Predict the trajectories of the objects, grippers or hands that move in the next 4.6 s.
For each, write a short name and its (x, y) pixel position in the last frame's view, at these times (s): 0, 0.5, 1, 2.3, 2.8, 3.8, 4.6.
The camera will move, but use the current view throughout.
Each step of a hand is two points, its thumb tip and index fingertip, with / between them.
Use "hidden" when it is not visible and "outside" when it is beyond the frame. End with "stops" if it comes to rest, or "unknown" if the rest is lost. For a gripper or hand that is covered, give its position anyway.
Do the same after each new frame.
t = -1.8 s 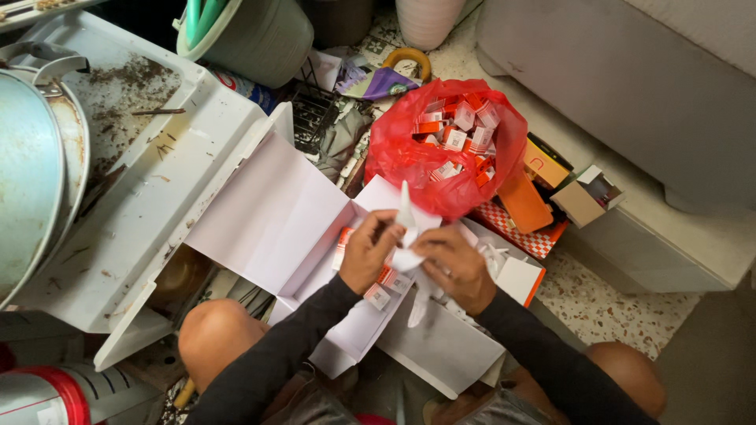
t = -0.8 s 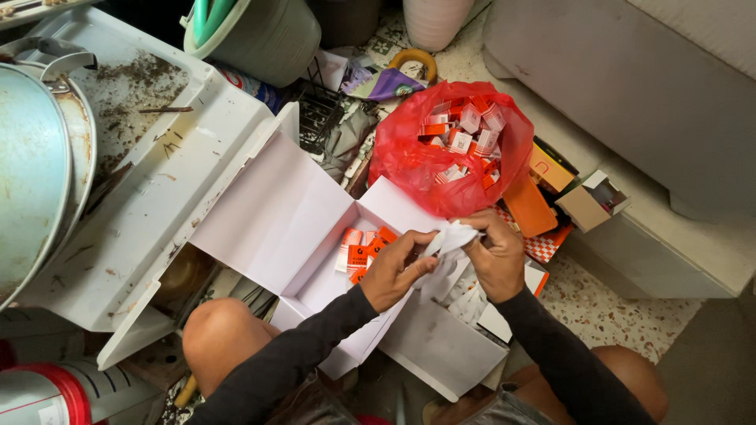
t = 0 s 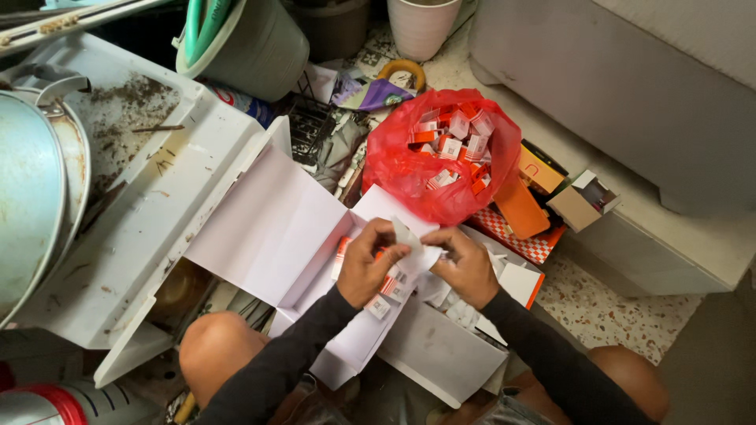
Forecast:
small white glue bottle: (405, 236) (403, 237) (405, 233) (426, 251) (419, 250) (383, 208) (387, 212)
white cloth: (421, 256) (419, 267) (420, 248) (440, 235) (452, 241) (541, 173) (541, 173)
left hand: (409, 247)/(402, 233) (407, 246)/(399, 237) (402, 244)/(407, 229) (423, 259)/(428, 255) (414, 254)/(423, 245) (381, 221)/(383, 207) (385, 224)/(386, 212)
right hand: (423, 256)/(424, 237) (428, 250)/(435, 241) (417, 261)/(422, 244) (435, 244)/(448, 215) (473, 203)/(477, 209) (473, 200)/(464, 178) (480, 195)/(478, 187)

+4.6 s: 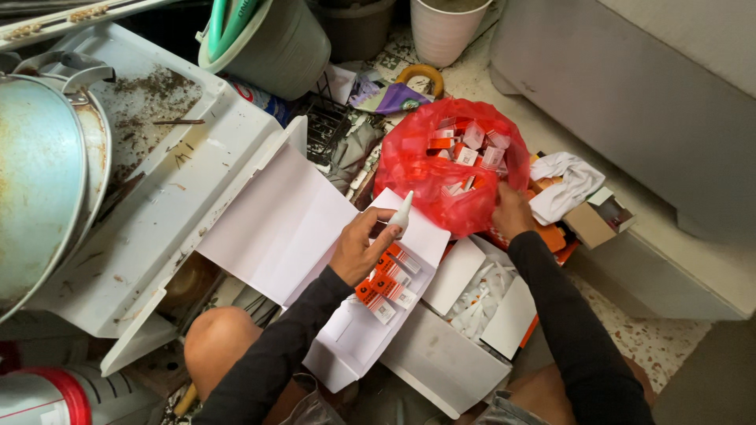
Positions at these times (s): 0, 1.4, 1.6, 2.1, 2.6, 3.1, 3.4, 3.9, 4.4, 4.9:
small white glue bottle: (400, 217) (402, 246) (407, 247) (408, 249) (405, 248) (426, 239) hidden hidden hidden hidden
small orange and white glue carton: hidden (430, 232) (430, 230) (435, 228) (437, 231) (425, 239) (425, 239) (421, 246) (414, 258) (410, 260)
left hand: (398, 229)/(399, 217) (412, 251)/(408, 237) (420, 257)/(410, 242) (418, 254)/(404, 247) (419, 254)/(403, 247) (424, 263)/(410, 217) (431, 267)/(422, 215) (407, 248)/(418, 218) (425, 261)/(425, 235) (418, 261)/(422, 239)
right hand: (493, 204)/(491, 196) (423, 250)/(424, 249) (416, 253)/(421, 260) (421, 252)/(424, 255) (421, 253)/(424, 249) (418, 246)/(446, 213) (426, 247)/(453, 217) (430, 241)/(445, 218) (441, 232)/(437, 222) (438, 244)/(444, 220)

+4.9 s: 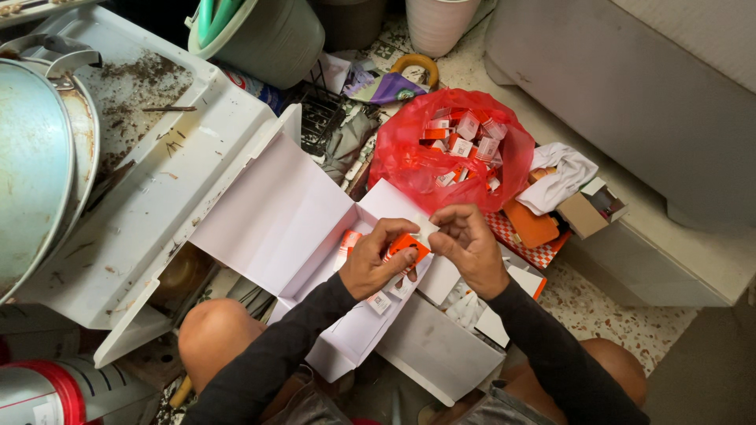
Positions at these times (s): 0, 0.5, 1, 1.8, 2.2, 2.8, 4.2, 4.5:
small orange and white glue carton: (406, 251) (407, 253) (407, 253) (397, 243) (391, 248) (391, 245) (355, 252) (355, 252)
left hand: (414, 253)/(418, 230) (415, 256)/(418, 233) (413, 254)/(422, 229) (403, 234)/(391, 224) (396, 254)/(381, 250) (390, 257)/(395, 243) (343, 242)/(345, 233) (342, 242)/(344, 231)
right hand: (434, 235)/(440, 212) (435, 236)/(438, 228) (428, 242)/(429, 236) (474, 267)/(476, 258) (471, 312)/(468, 290) (476, 317)/(474, 294) (469, 301)/(463, 281) (464, 297)/(463, 284)

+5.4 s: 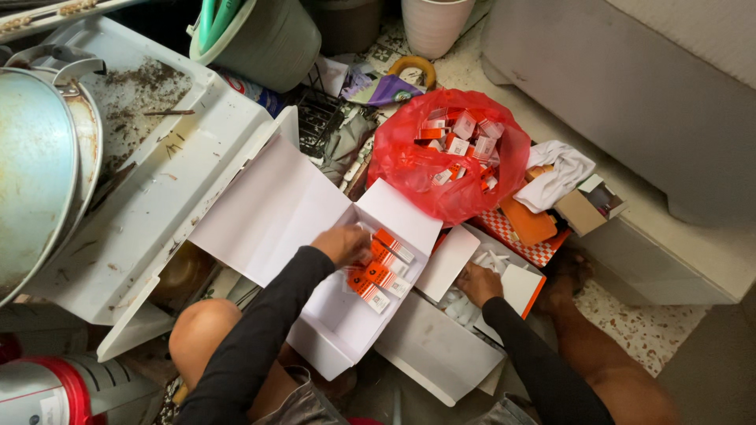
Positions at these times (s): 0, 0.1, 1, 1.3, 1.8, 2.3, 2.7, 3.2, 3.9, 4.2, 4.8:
white cloth: (555, 174) (555, 174) (555, 174) (555, 174) (555, 174) (552, 175) (552, 161) (571, 210) (440, 275) (432, 268) (424, 264)
small white glue bottle: hidden hidden hidden hidden (439, 264) (405, 223) (398, 232) (404, 222) (408, 246) (395, 234) (384, 224)
red checkered box with orange flap: (526, 229) (526, 229) (526, 229) (526, 229) (526, 229) (526, 229) (526, 229) (526, 229) (526, 229) (526, 229) (510, 232)
left hand: (366, 253)/(367, 242) (369, 254)/(367, 244) (381, 253)/(380, 247) (407, 257)/(409, 250) (433, 279)/(439, 266) (400, 233)/(407, 215) (403, 244)/(409, 227) (401, 235)/(405, 220) (406, 258)/(417, 243) (393, 248)/(402, 237) (380, 237)/(389, 229)
right hand: (459, 282)/(462, 279) (464, 277)/(468, 274) (455, 270)/(460, 268) (486, 253)/(489, 252) (465, 252)/(463, 246) (523, 213)/(528, 191) (569, 162)/(572, 162) (674, 183)/(613, 187) (420, 243)/(426, 229) (490, 251)/(505, 261) (513, 240)/(519, 243)

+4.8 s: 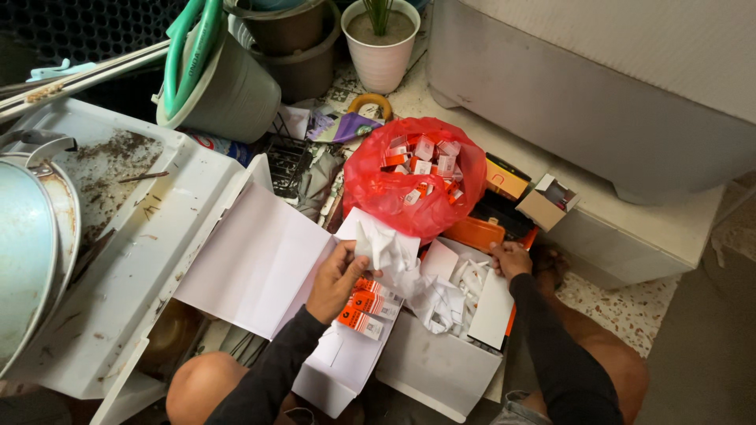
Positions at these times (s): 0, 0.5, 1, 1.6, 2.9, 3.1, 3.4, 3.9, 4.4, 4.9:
small white glue bottle: (364, 247) (349, 236) (349, 237) (385, 249) (369, 241) (392, 263) (387, 261) (365, 248) (386, 257) (388, 263)
left hand: (363, 260)/(370, 251) (352, 248)/(358, 238) (352, 249)/(358, 238) (386, 266)/(381, 248) (366, 248)/(371, 243) (389, 266)/(391, 257) (388, 270)/(388, 265) (364, 252)/(364, 241) (393, 268)/(389, 248) (393, 274)/(393, 257)
right hand: (489, 244)/(496, 246) (518, 239)/(517, 243) (535, 235)/(528, 242) (401, 250)/(409, 244) (405, 250)/(414, 240) (400, 250)/(411, 234) (388, 261)/(404, 262) (402, 245)/(403, 234) (397, 256)/(404, 249) (388, 262)/(401, 257)

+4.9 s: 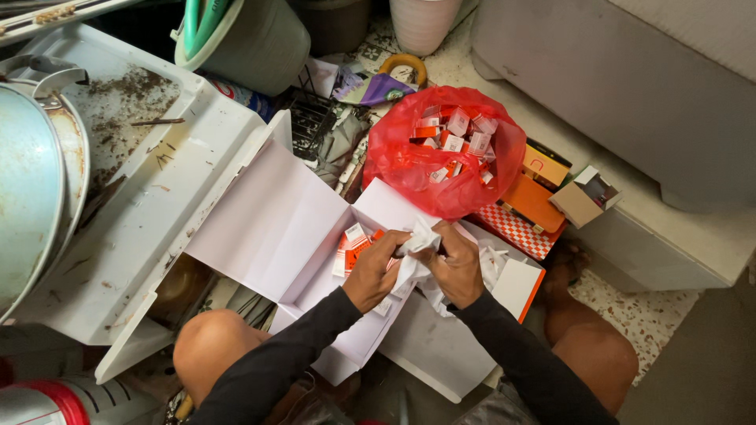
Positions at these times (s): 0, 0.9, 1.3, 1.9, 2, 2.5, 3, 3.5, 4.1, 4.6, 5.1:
white cloth: (419, 255) (430, 241) (435, 242) (438, 242) (439, 238) (437, 228) (426, 248) (432, 247) (441, 243) (424, 253) (423, 252)
small white glue bottle: (409, 246) (402, 233) (410, 259) (417, 251) (414, 245) (410, 242) (391, 223) (401, 223) (398, 223) (396, 222) (404, 221)
left hand: (414, 258)/(415, 240) (398, 243)/(406, 226) (406, 260)/(411, 236) (418, 259)/(423, 254) (409, 253)/(417, 257) (399, 247)/(406, 237) (385, 230)/(389, 222) (394, 235)/(396, 226) (412, 258)/(416, 242) (394, 237)/(395, 228) (398, 239)/(400, 228)
right hand: (410, 245)/(424, 241) (431, 238)/(437, 224) (437, 233)/(437, 225) (450, 223)/(448, 243) (444, 223)/(441, 237) (445, 215)/(440, 233) (402, 256)/(400, 240) (412, 235)/(429, 214) (422, 251)/(427, 221) (414, 241)/(410, 238) (412, 238)/(416, 226)

